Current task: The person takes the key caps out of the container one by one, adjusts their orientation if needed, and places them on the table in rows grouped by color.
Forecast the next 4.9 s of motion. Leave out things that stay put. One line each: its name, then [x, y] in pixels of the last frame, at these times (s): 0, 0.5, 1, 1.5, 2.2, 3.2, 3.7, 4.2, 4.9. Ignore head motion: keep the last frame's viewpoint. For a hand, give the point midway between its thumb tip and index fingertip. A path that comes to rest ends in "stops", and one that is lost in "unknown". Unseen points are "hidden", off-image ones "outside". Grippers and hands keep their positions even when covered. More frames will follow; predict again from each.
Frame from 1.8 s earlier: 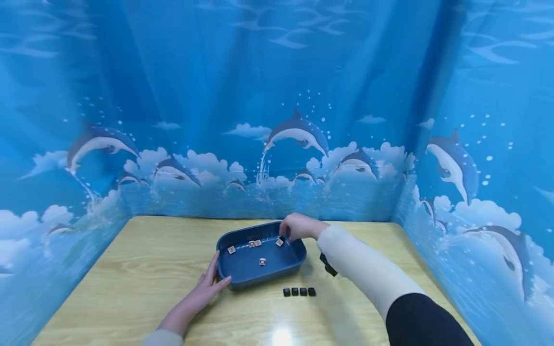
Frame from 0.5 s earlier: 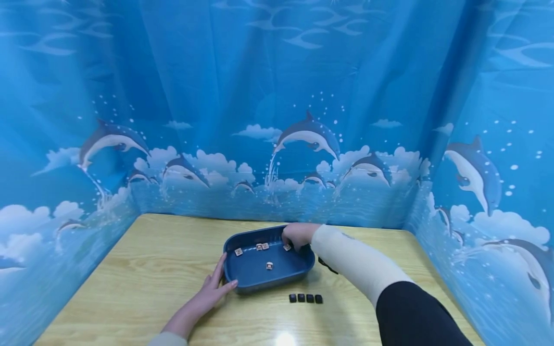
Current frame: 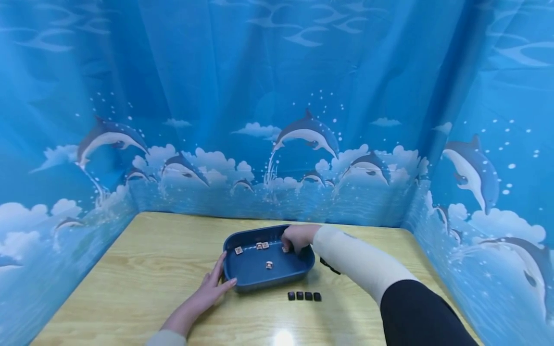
black keycap: [291, 246] [292, 250] [296, 248] [307, 250] [323, 268] [327, 292] stops
right hand: [290, 254] [291, 255] [293, 253] [305, 253] [322, 270] [327, 295] [326, 298] [325, 298] [324, 280]

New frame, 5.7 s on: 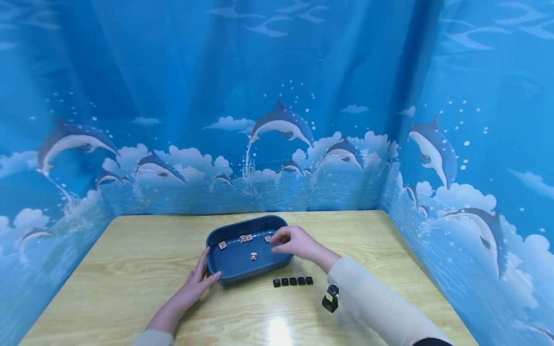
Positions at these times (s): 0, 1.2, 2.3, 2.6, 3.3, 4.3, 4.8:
pale pink keycap: [254, 256] [253, 256] [263, 254] [267, 253] [281, 262] [288, 279] [284, 285]
right hand: [269, 247] [250, 259] [259, 256] [262, 255] [276, 264] [286, 282] [281, 287]

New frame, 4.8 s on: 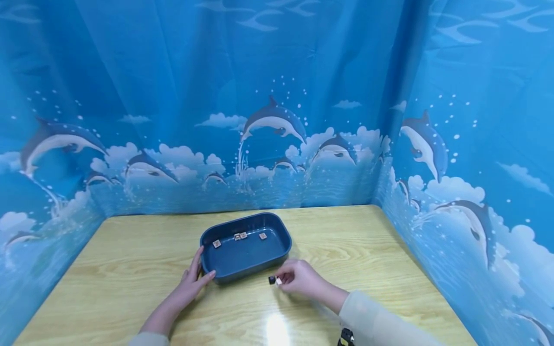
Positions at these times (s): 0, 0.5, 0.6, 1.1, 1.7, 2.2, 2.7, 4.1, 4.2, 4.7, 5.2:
right hand: [276, 284] [272, 290] [272, 292] [272, 294] [276, 279] [270, 254] [262, 241] [263, 244] stops

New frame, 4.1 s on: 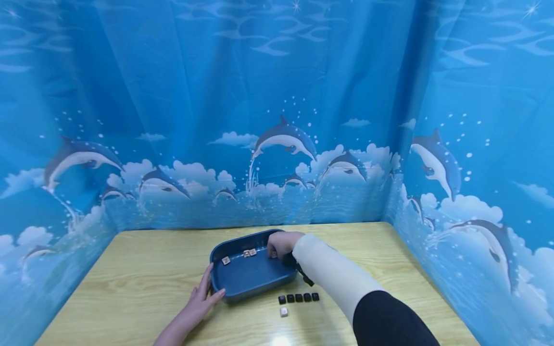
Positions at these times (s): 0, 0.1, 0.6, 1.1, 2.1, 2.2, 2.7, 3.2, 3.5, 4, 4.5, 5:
pale pink keycap: [273, 255] [273, 255] [275, 255] [279, 258] [291, 271] [292, 272] [297, 284] [293, 299] [292, 305] [292, 308] stops
right hand: [273, 260] [273, 259] [273, 258] [277, 260] [288, 274] [290, 274] [296, 286] [293, 303] stops

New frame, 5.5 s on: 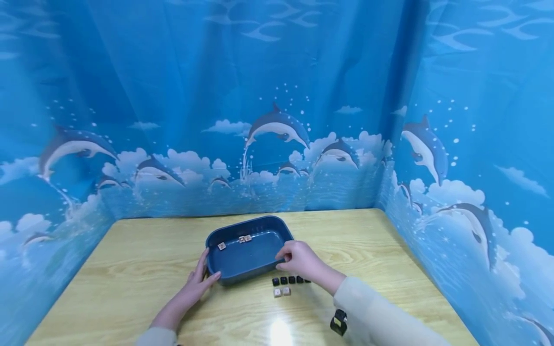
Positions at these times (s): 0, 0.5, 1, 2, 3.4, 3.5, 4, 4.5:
pale pink keycap: [222, 246] [222, 246] [222, 246] [222, 246] [251, 247] [253, 247] [268, 248] [282, 252]
right hand: [274, 264] [253, 247] [233, 242] [221, 254] [250, 252] [252, 251] [264, 251] [278, 255]

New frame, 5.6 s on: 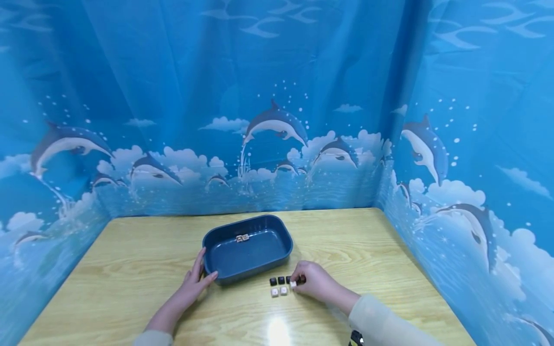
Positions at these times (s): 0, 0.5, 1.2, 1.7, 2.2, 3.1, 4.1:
right hand: [291, 287] [290, 291] [290, 293] [280, 269] [256, 250] [242, 242] [246, 251]

